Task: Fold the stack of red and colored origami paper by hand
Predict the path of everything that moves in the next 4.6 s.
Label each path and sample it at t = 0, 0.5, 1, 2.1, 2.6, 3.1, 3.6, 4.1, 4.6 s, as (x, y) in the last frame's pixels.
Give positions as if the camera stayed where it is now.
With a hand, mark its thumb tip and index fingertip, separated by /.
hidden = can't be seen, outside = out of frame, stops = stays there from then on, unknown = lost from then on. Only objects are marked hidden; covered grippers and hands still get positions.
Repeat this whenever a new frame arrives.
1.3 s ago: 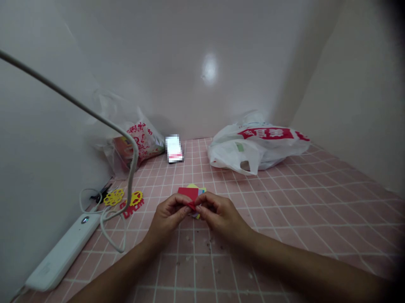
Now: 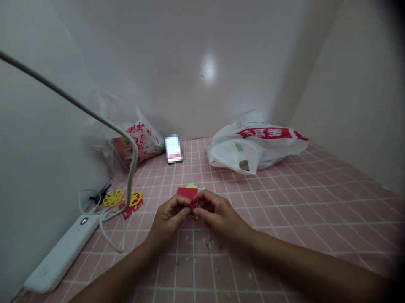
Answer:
right hand: (194, 211)/(192, 208) (195, 213)/(199, 215) (195, 210)/(194, 216) (199, 204)/(203, 207) (200, 207)/(204, 203) (193, 213)/(198, 219) (197, 209)/(203, 215) (194, 209)/(200, 219) (193, 204)/(197, 216)

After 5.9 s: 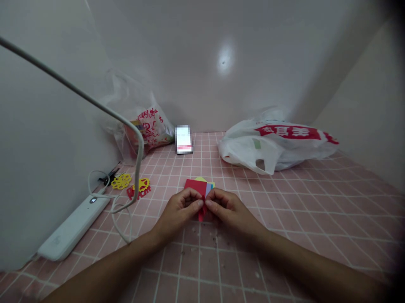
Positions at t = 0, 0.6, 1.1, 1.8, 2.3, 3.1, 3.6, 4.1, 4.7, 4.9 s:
folded red origami paper: (202, 208) (201, 210) (202, 212) (205, 213) (203, 210) (205, 209) (204, 209) (202, 209) (197, 200) (199, 199)
left hand: (204, 201)/(202, 203) (202, 201)/(202, 205) (204, 202)/(203, 207) (206, 208)/(205, 210) (205, 205)/(200, 209) (203, 205)/(202, 202) (204, 208)/(201, 200) (203, 208)/(201, 201) (193, 196)/(191, 197) (194, 200)/(194, 192)

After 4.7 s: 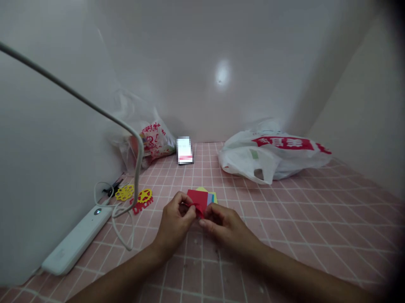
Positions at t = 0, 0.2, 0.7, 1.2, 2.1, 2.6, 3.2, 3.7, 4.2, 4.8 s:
folded red origami paper: (199, 210) (200, 209) (204, 211) (205, 216) (204, 218) (205, 217) (205, 217) (205, 218) (206, 219) (206, 222)
left hand: (195, 206)/(192, 208) (196, 211)/(196, 202) (206, 214)/(200, 212) (206, 214)/(204, 210) (203, 211)/(201, 213) (204, 212)/(203, 214) (203, 211)/(204, 214) (203, 212)/(204, 217) stops
right hand: (201, 217)/(206, 222) (203, 215)/(204, 220) (207, 213)/(205, 216) stops

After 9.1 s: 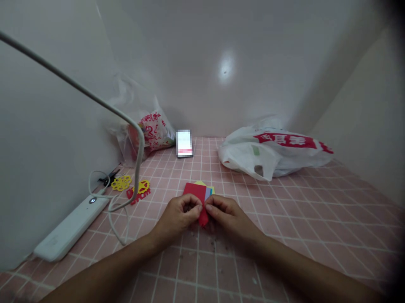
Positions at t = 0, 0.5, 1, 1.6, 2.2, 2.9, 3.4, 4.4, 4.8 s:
folded red origami paper: (203, 215) (203, 217) (203, 217) (204, 216) (202, 207) (200, 205) (204, 203) (202, 205) (206, 206)
left hand: (204, 207)/(201, 211) (204, 207)/(202, 212) (203, 209)/(202, 214) (207, 213)/(204, 215) (201, 205)/(199, 201) (200, 200)/(196, 196) (200, 207)/(203, 207) (203, 207)/(197, 199) (210, 212)/(205, 212)

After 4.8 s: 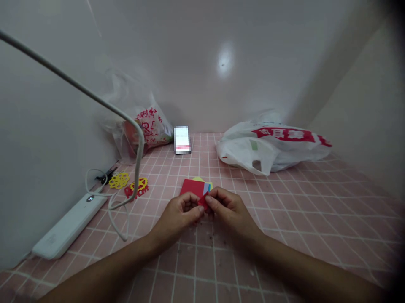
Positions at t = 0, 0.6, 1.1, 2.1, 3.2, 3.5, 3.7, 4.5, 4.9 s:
folded red origami paper: (203, 202) (204, 201) (199, 202) (201, 210) (203, 203) (205, 203) (206, 201) (199, 197) (199, 199)
left hand: (208, 207)/(202, 208) (206, 207)/(201, 208) (200, 197)/(197, 207) (203, 201)/(199, 210) (207, 208)/(199, 213) (206, 205)/(200, 212) (204, 202)/(196, 210) (200, 199)/(195, 202) (203, 202)/(198, 204)

